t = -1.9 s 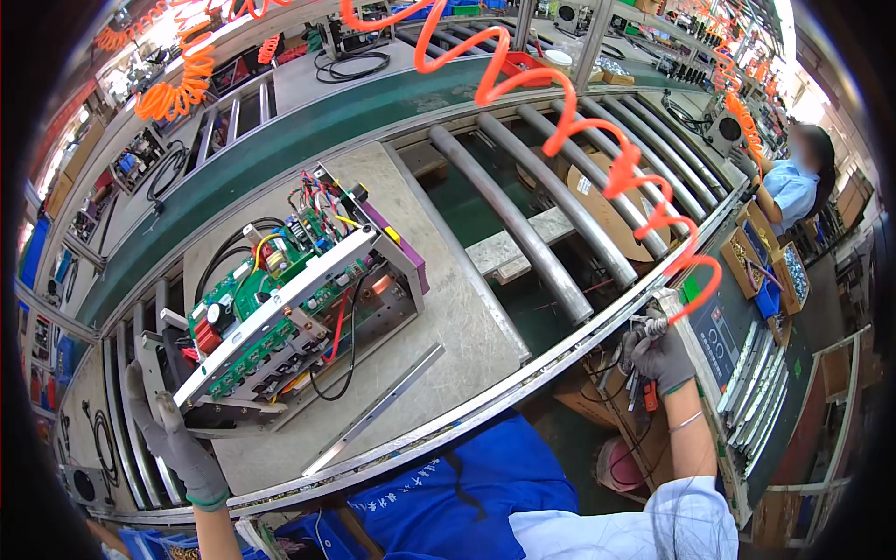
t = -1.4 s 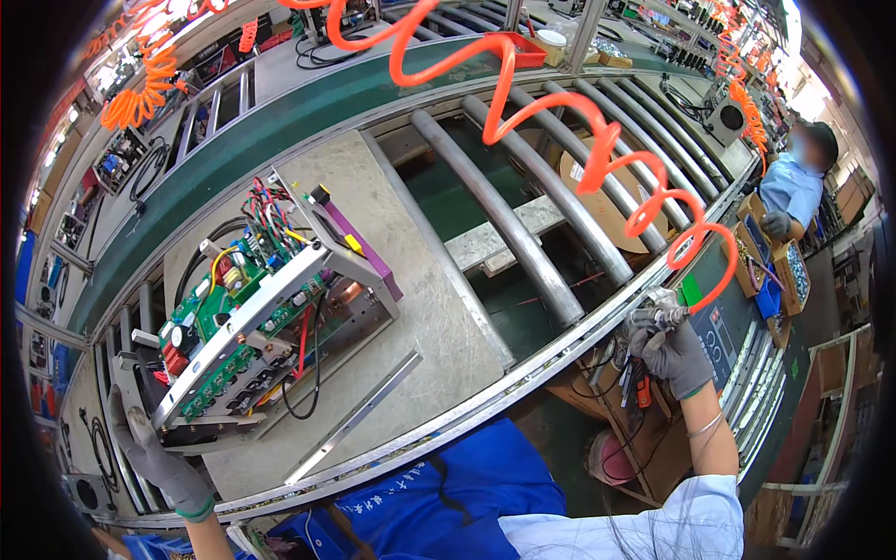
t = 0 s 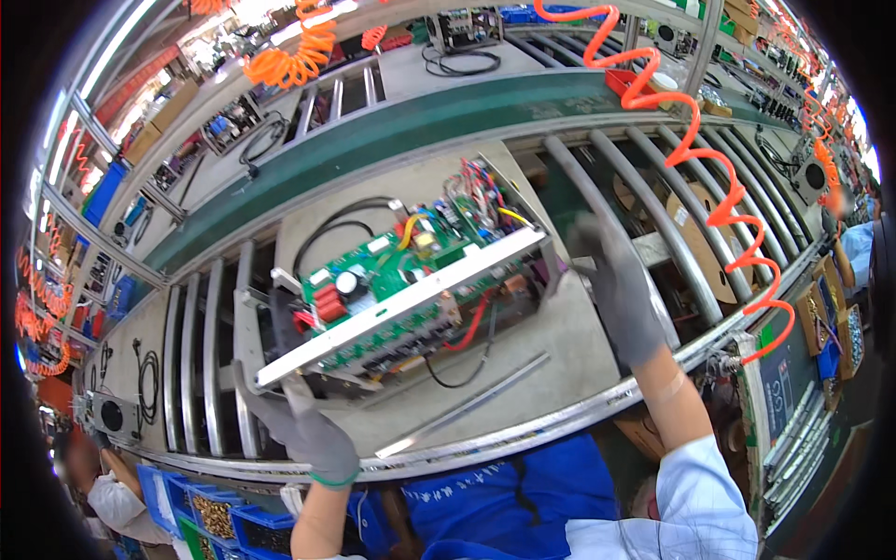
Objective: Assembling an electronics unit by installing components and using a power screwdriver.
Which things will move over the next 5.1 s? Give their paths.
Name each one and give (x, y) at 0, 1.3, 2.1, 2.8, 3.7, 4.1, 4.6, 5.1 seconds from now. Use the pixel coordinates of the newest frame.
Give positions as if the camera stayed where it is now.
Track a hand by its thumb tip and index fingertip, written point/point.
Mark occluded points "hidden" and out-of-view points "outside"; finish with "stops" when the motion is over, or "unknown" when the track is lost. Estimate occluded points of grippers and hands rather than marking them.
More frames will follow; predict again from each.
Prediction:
open welder chassis with green circuit board: (399, 291) (404, 284) (408, 292) (406, 286) (427, 271) stops
coiled black power cord: (336, 228) (336, 228) (536, 141) (427, 168) stops
black cables with red ends and white connector: hidden (496, 379) (496, 379) (496, 379) (506, 388) (501, 428) (405, 370) (434, 359)
left hand: (279, 375)/(239, 358) (435, 162)/(398, 110) (354, 426)/(306, 384) (333, 399)/(302, 361) (509, 408)/(515, 375) (498, 409)/(484, 387) (420, 379)/(393, 352) (351, 319)/(346, 316)
right hand: (606, 228)/(578, 217) (472, 421)/(457, 359) (487, 137)/(478, 149) (508, 177)/(486, 188) (548, 406)/(538, 373) (480, 438)/(475, 419) (404, 380)/(389, 339) (403, 353)/(405, 316)

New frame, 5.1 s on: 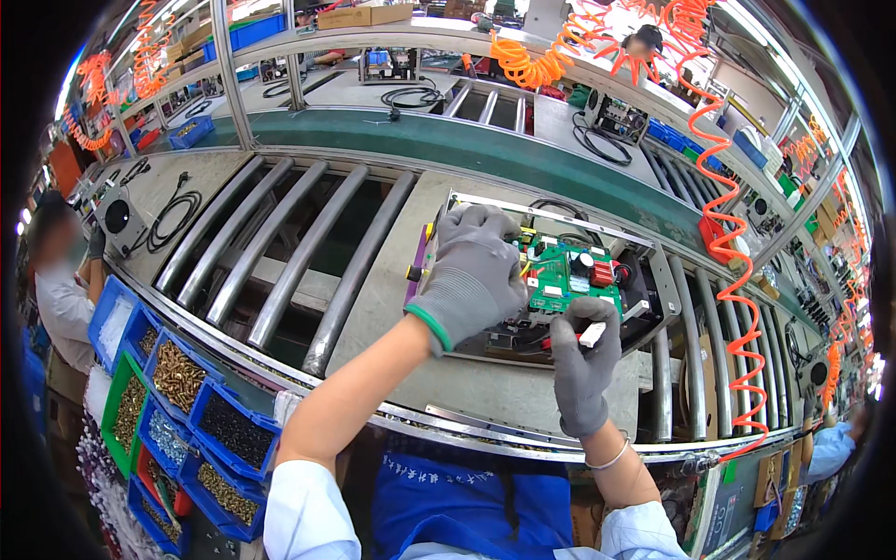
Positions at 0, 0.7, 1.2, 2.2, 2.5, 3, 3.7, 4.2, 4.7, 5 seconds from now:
black cables with red ends and white connector: (577, 336) (520, 313) (532, 307) (526, 300) (527, 297) (526, 290) (526, 308) (524, 304) stops
left hand: (510, 279)/(505, 275) (505, 263)/(503, 250) (513, 242)/(499, 227) (514, 309)/(510, 297) (514, 320)/(506, 308) (542, 290)/(526, 284) (538, 293)/(536, 290) (527, 314)/(514, 297) (454, 328)/(453, 326) (445, 332)/(445, 316)
right hand: (551, 323)/(571, 297) (527, 300)/(523, 277) (545, 286)/(543, 276) (510, 282)/(541, 277) (519, 277)/(549, 268) (522, 276)/(546, 285) (521, 288)/(539, 295) (513, 276)/(536, 290) (511, 428)/(509, 408) (508, 434)/(503, 420)

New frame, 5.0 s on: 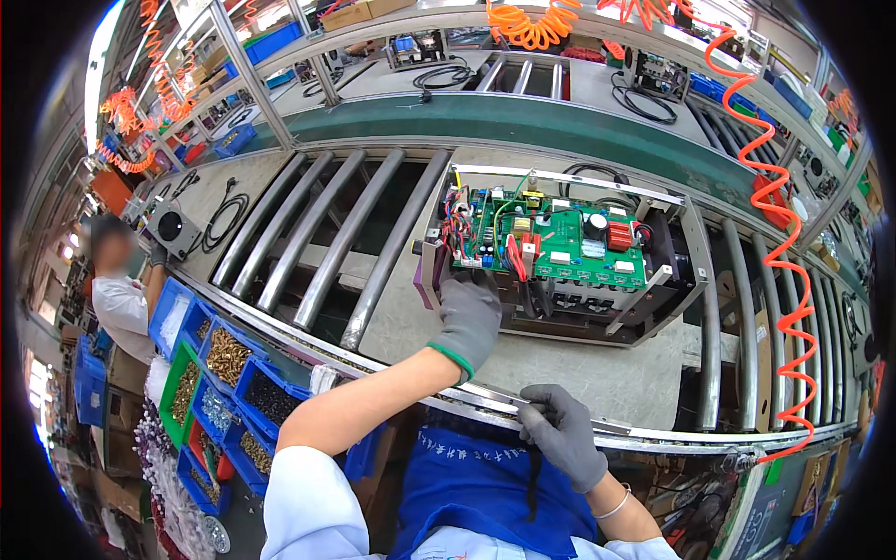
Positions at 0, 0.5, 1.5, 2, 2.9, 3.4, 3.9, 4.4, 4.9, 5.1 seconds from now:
pneumatic screwdriver: hidden hidden hidden hidden hidden (722, 474) (722, 504) (581, 467) (565, 455) (562, 450)
small brass screw: hidden hidden hidden hidden hidden hidden hidden (507, 335) (492, 360) (489, 357)
left hand: (474, 305)/(475, 289) (481, 310)/(466, 305) (481, 309)/(467, 300) (313, 398)/(290, 371) (251, 452)/(253, 449) (419, 398)/(415, 390) (561, 371)/(571, 366) (502, 336)/(516, 345) (490, 347)/(496, 361) (487, 342)/(495, 360)
right hand: (525, 410)/(524, 395) (474, 309)/(473, 301) (462, 316)/(457, 313) (490, 309)/(488, 312) (612, 431)/(591, 426) (741, 450)/(737, 443) (762, 471)/(749, 459) (583, 499)/(565, 447) (596, 469)/(538, 448) (590, 467)/(537, 445)

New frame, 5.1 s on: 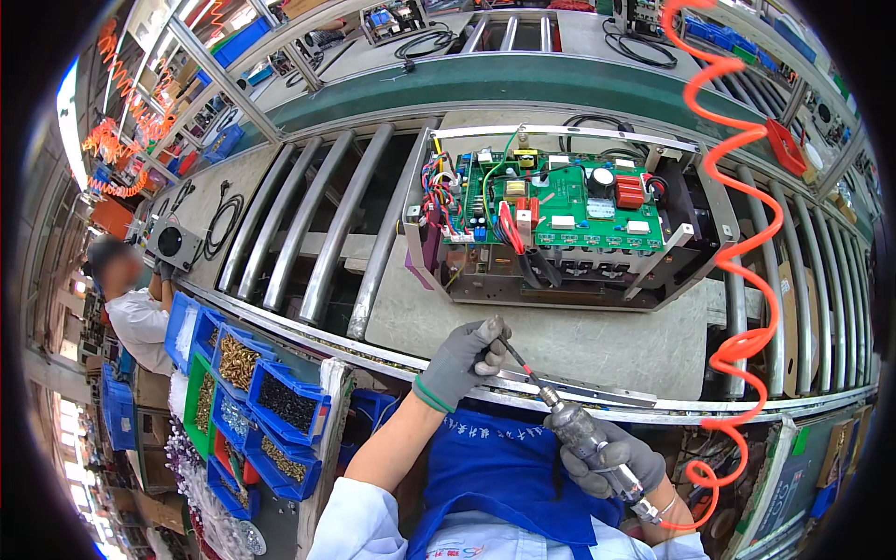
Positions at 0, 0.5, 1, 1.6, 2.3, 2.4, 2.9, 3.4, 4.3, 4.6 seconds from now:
pneumatic screwdriver: (581, 434) (581, 424) (579, 421) (549, 397) (481, 395) (480, 392) (471, 394) (463, 389) (469, 390) (473, 392)
small brass screw: (498, 335) (506, 321) (510, 318) (480, 296) hidden hidden hidden hidden hidden hidden
left hand: (495, 319)/(506, 337) (493, 319)/(497, 323) (478, 278)/(471, 276) (463, 290)/(454, 279) (467, 284)/(459, 273) (466, 282)/(460, 272) (472, 283)/(462, 275) (472, 282)/(461, 281) (482, 274)/(467, 272) (482, 273)/(468, 275)
right hand: (611, 454)/(555, 428) (604, 454)/(556, 426) (599, 450)/(555, 425) (552, 418)/(521, 403) (456, 419)/(484, 368) (458, 414)/(494, 358) (449, 410)/(485, 358) (440, 405)/(477, 362) (453, 398)/(484, 352) (457, 406)/(482, 358)

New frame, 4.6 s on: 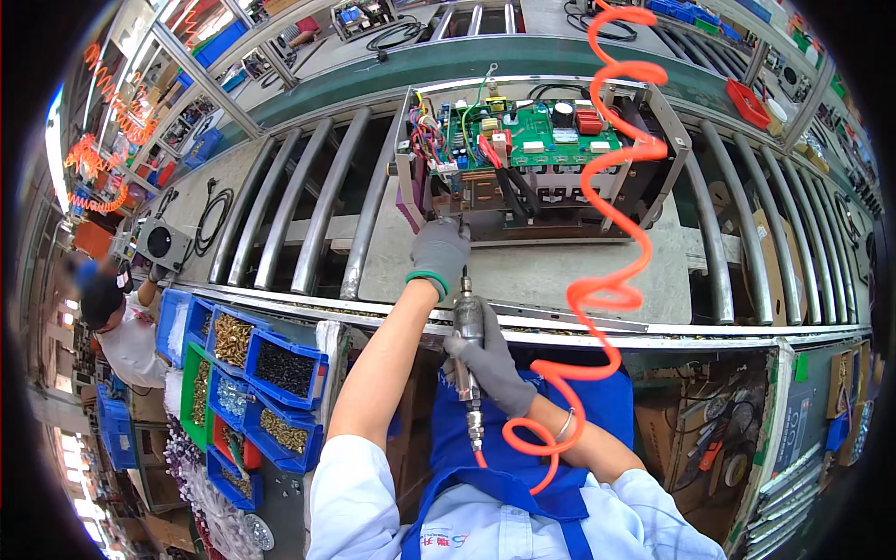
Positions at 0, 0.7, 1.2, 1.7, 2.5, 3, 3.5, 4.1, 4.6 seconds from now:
pneumatic screwdriver: (469, 329) (591, 276) (587, 285) stops
long metal support bar: (553, 312) (553, 312) (543, 319) (523, 320) (531, 310) (537, 158) (498, 137) (506, 137) (549, 141)
left hand: (466, 226)/(452, 231) (477, 313)/(487, 300) (487, 319)/(490, 307) (475, 307)/(482, 294) (535, 247)/(554, 225) (445, 185)/(379, 171) (496, 182)/(382, 162) (469, 192)/(438, 135) (458, 191)/(434, 134)
right hand: (454, 344)/(474, 301) (644, 273)/(606, 266) (618, 315)/(607, 301) (578, 344)/(571, 328) (615, 284)/(607, 250) (665, 179)/(659, 152) (621, 152)/(616, 127) (605, 155)/(594, 123) (588, 164)/(580, 129)

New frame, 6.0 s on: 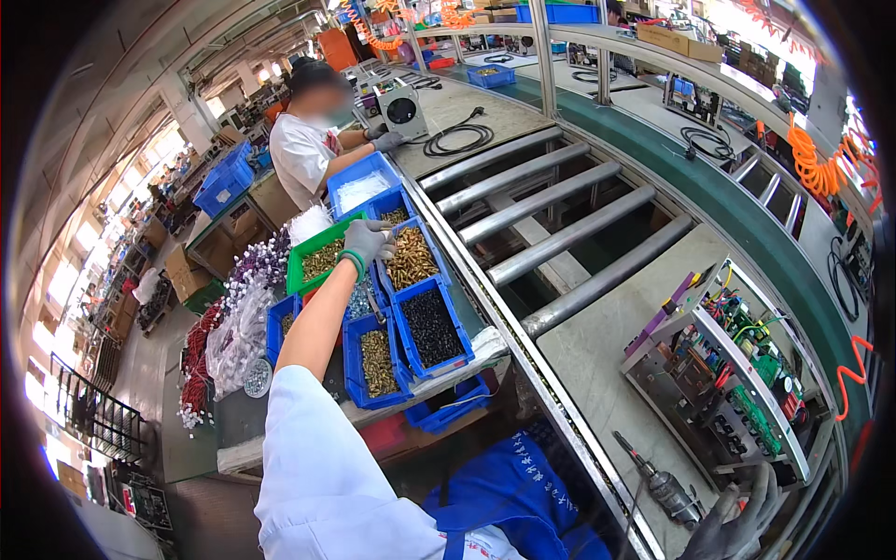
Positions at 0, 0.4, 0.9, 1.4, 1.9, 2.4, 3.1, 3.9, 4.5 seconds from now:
handful of brass screws: (388, 246) (465, 325) (651, 503) (656, 512) hidden hidden hidden hidden hidden
left hand: (388, 232)/(391, 226) (535, 328)/(547, 335) (669, 505)/(646, 517) (676, 506)/(677, 509) (776, 446)/(789, 435) (792, 428)/(798, 421) (717, 361)/(752, 345) (719, 368)/(749, 354) (718, 371)/(753, 355)
right hand: (740, 477)/(768, 459) (681, 473)/(689, 443) (681, 503)/(677, 487) (770, 470)/(773, 474) (776, 470)/(783, 467) (795, 465)/(819, 441) (798, 403)/(799, 397) (725, 395)/(733, 394) (737, 381)/(728, 399)

